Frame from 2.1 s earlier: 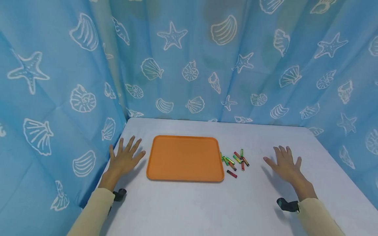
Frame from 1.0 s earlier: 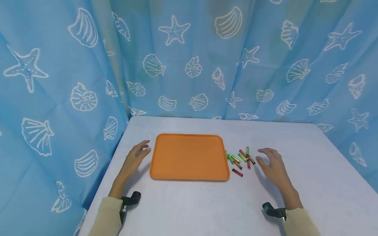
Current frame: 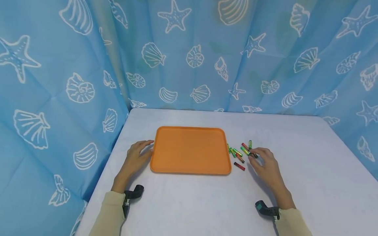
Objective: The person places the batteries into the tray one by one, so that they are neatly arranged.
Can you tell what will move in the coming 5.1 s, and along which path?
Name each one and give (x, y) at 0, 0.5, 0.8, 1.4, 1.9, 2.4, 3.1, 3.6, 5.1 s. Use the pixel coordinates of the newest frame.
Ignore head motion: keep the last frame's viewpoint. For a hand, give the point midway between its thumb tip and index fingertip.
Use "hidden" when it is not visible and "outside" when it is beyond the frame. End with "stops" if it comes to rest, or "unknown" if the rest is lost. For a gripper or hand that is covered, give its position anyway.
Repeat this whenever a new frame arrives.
red and black battery: (239, 166) (239, 166) (239, 165) (240, 165) (241, 164) (241, 164) (239, 161) (231, 157) (205, 144)
right hand: (250, 153) (245, 164) (243, 167) (240, 163) (241, 163) (241, 164) (238, 161) (231, 157) (205, 145)

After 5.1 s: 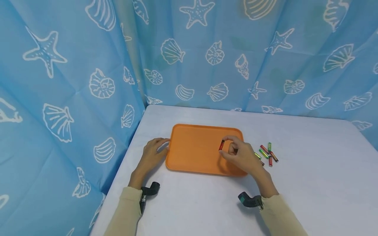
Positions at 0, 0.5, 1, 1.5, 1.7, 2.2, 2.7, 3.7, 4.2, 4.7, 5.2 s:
red and black battery: (222, 145) (210, 143) (204, 142) (197, 140) (194, 140) (188, 140) (182, 139) (174, 138) stops
right hand: (222, 146) (212, 144) (206, 143) (199, 142) (195, 141) (190, 141) (184, 140) (177, 140) (174, 140) (175, 141) (178, 142)

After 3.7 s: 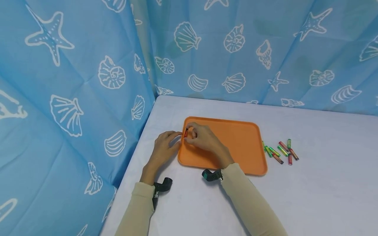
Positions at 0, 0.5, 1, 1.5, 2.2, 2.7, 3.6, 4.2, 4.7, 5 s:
right hand: (189, 134) (186, 135) (188, 135) (190, 137) (190, 137) (191, 137) (209, 134) (227, 138) (240, 140) (249, 141)

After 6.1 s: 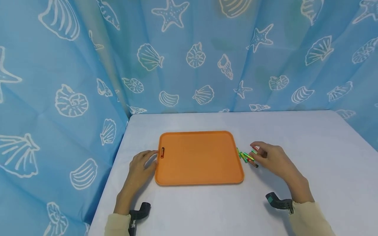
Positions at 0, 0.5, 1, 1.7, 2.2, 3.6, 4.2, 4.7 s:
orange-red and black battery: (253, 163) (253, 163) (250, 162) (250, 162) (251, 165) (221, 157) (204, 155) (191, 154)
right hand: (251, 150) (258, 163) (253, 166) (251, 163) (252, 166) (223, 157) (206, 155) (195, 155)

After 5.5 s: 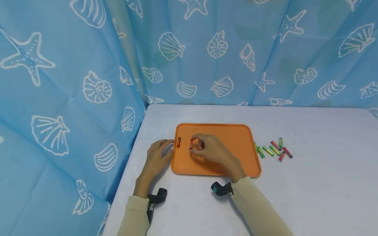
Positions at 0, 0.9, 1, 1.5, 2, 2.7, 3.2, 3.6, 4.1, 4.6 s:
orange-red and black battery: (191, 144) (182, 142) stops
right hand: (194, 145) (185, 142) (185, 142) (185, 142) (187, 141) (215, 144) (242, 148) (262, 151) (277, 152) (282, 154)

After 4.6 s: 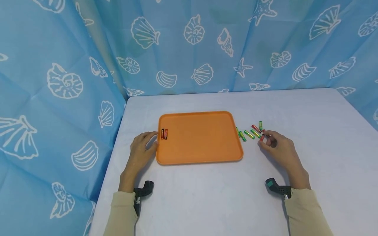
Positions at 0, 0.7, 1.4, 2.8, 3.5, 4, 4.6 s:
red and black battery: (262, 138) (263, 137) (242, 135) (197, 134) (181, 135) (174, 134) (170, 133)
right hand: (261, 138) (261, 138) (242, 136) (199, 135) (183, 136) (176, 136) (172, 134)

